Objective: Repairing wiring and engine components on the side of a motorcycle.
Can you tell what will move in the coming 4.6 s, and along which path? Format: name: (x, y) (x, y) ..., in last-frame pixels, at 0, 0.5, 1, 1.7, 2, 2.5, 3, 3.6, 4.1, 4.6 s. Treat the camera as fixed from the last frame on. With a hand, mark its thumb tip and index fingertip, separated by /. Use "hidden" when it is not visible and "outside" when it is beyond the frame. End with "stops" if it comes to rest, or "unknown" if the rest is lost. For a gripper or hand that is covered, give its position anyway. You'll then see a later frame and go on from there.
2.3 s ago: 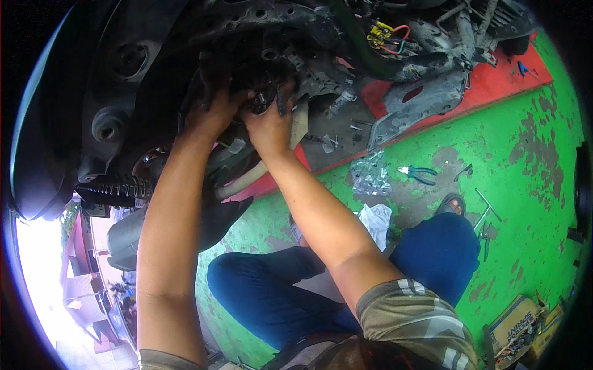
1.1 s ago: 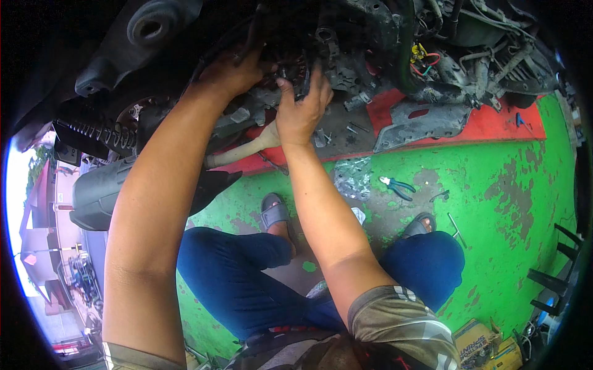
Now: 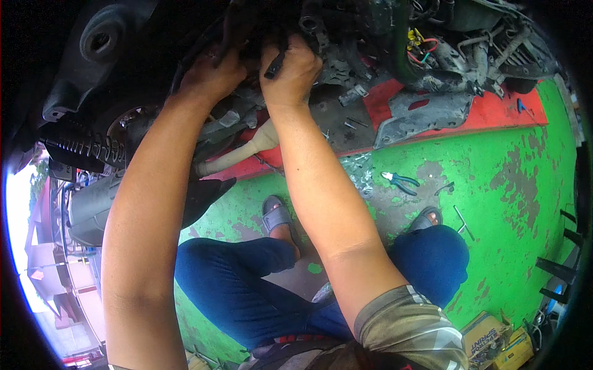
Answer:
copper-wound stator with cable: (258, 61) (252, 59) (246, 60) (249, 53) (253, 57) (254, 54) (250, 57) (272, 67) (270, 73) (265, 70)
left hand: (248, 56)/(251, 15) (240, 58)/(245, 26) (236, 63)/(238, 35) (242, 58)/(260, 28) (244, 53)/(238, 20) (246, 58)/(242, 20) (243, 56)/(240, 15) (258, 62)/(233, 8) (256, 66)/(238, 19) (250, 63)/(237, 29)
right hand: (274, 39)/(280, 29) (268, 34)/(274, 18) (266, 29)/(271, 20) (269, 32)/(273, 21) (268, 47)/(271, 33) (270, 44)/(274, 31) (265, 31)/(277, 18) (272, 89)/(310, 67) (255, 84)/(303, 60) (252, 83)/(301, 58)

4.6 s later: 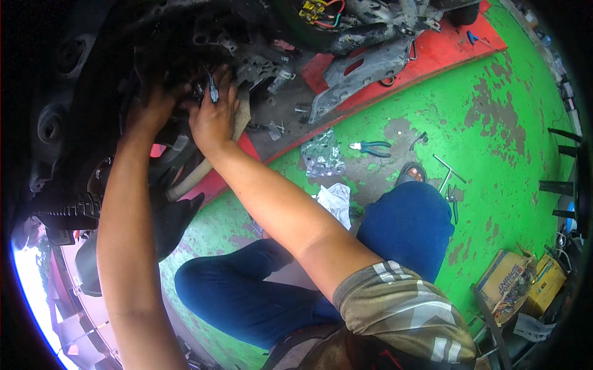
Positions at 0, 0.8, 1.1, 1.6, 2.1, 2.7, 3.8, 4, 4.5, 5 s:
copper-wound stator with cable: (197, 89) (199, 88) (204, 88) (202, 89) (211, 82) (221, 80) (227, 84) (226, 83) (222, 88) (221, 87)
silver bolt: (300, 111) (300, 111) (298, 107) (295, 102) (237, 97) (222, 85) hidden hidden hidden hidden
left hand: (183, 88)/(164, 61) (189, 83)/(157, 53) (195, 82)/(161, 49) (191, 88)/(166, 55) (199, 82)/(181, 53) (206, 80)/(194, 57) (214, 71)/(200, 53) (210, 71)/(195, 54) (209, 75)/(193, 61) (204, 75)/(190, 57)
right hand: (191, 105)/(224, 67) (298, 112)/(306, 101) (301, 113)/(302, 111) (298, 109)/(301, 105) (247, 91)/(244, 84) (233, 85)/(233, 80) (233, 75)/(234, 80) (227, 78)/(236, 83) (222, 80)/(235, 82) (221, 80)/(231, 76)

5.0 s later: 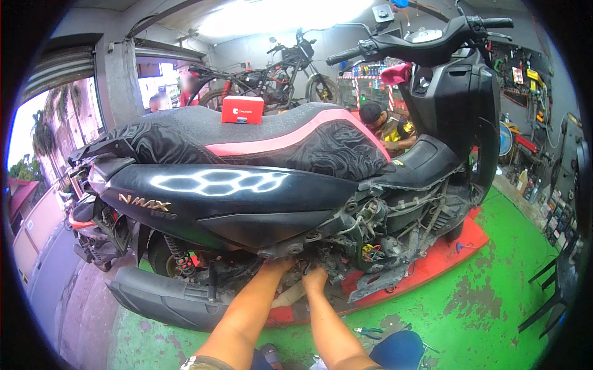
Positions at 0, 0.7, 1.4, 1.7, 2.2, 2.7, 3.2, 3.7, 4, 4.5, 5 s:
right hand: (306, 263)/(310, 263) (307, 263)/(309, 264) (300, 264)/(305, 264) (308, 264)/(314, 263) (305, 264)/(312, 263) (307, 263)/(311, 263) (305, 263)/(308, 264) (305, 260)/(310, 264) (309, 303)/(310, 304) (317, 308)/(320, 306) (314, 295)/(316, 296)

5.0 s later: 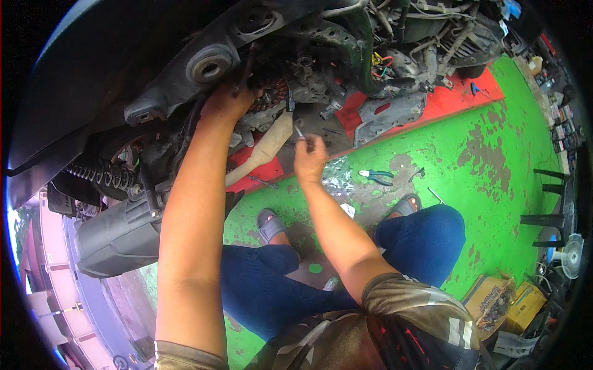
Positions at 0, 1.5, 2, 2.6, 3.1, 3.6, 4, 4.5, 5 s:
copper-wound stator with cable: (268, 95) (273, 99) (278, 96) (275, 98) (276, 98) (281, 95) (273, 105) (266, 98) (270, 96)
left hand: (259, 90)/(244, 52) (267, 86)/(250, 70) (259, 89)/(248, 68) (265, 84)/(251, 65) (268, 83)/(252, 64) (261, 83)/(248, 66) (264, 89)/(251, 67) (259, 92)/(235, 58) (260, 92)/(242, 53)
right hand: (303, 138)/(307, 137) (273, 104)/(281, 108) (272, 105)/(274, 103) (274, 105)/(275, 105) (280, 105)/(276, 103) (273, 104)/(273, 106) (269, 113)/(275, 105) (281, 125)/(281, 130) (307, 149)/(311, 149)

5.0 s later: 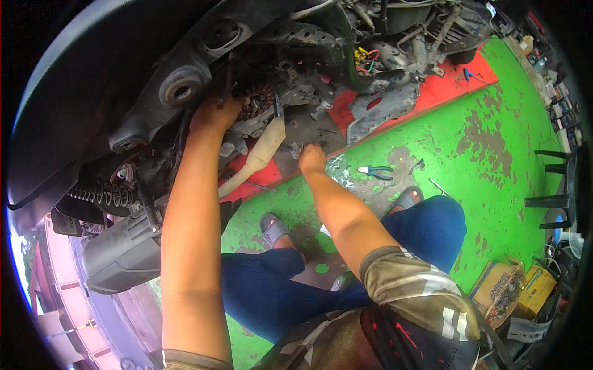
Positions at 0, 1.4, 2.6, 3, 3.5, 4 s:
copper-wound stator with cable: (257, 102) (251, 102) (252, 97) (249, 98) (243, 95) (244, 94)
silver bolt: (302, 147) (253, 120) (250, 108) hidden hidden hidden
right hand: (302, 150)/(306, 150) (259, 130)/(265, 124) (254, 113)/(261, 113) (246, 108)/(256, 105) (247, 108)/(254, 104) (248, 108)/(253, 100)

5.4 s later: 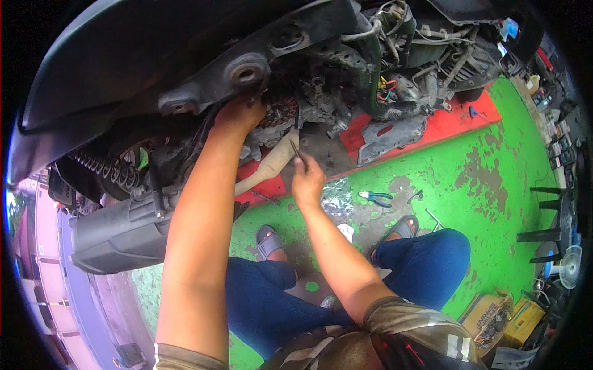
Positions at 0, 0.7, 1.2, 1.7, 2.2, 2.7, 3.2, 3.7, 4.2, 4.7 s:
steel T-handle socket wrench: (435, 225) (435, 225) (435, 225) (435, 225) (435, 225) (435, 225) (435, 225) (413, 245) (416, 246) (421, 247)
copper-wound stator with cable: (278, 111) (286, 108) (282, 109) (280, 112) (270, 113) (271, 106) (260, 100) (239, 98) (245, 97) (251, 101)
dark hex bit: (296, 150) (286, 129) (278, 131) (281, 131) (276, 131) hidden hidden hidden hidden hidden
left hand: (267, 101)/(262, 70) (265, 97)/(263, 86) (267, 98)/(265, 83) (268, 101)/(262, 71) (262, 102)/(254, 67) (250, 96)/(249, 77) (244, 90)/(243, 65) (220, 95)/(213, 73) (224, 95)/(217, 73) (232, 96)/(224, 73)
right hand: (301, 159)/(305, 154) (293, 138)/(296, 132) (286, 136)/(289, 134) (282, 130)/(283, 134) (278, 125)/(274, 132) (267, 152)/(296, 150) (488, 193)/(489, 186) (404, 259)/(411, 258) (399, 270)/(407, 272) (401, 276)/(402, 280)

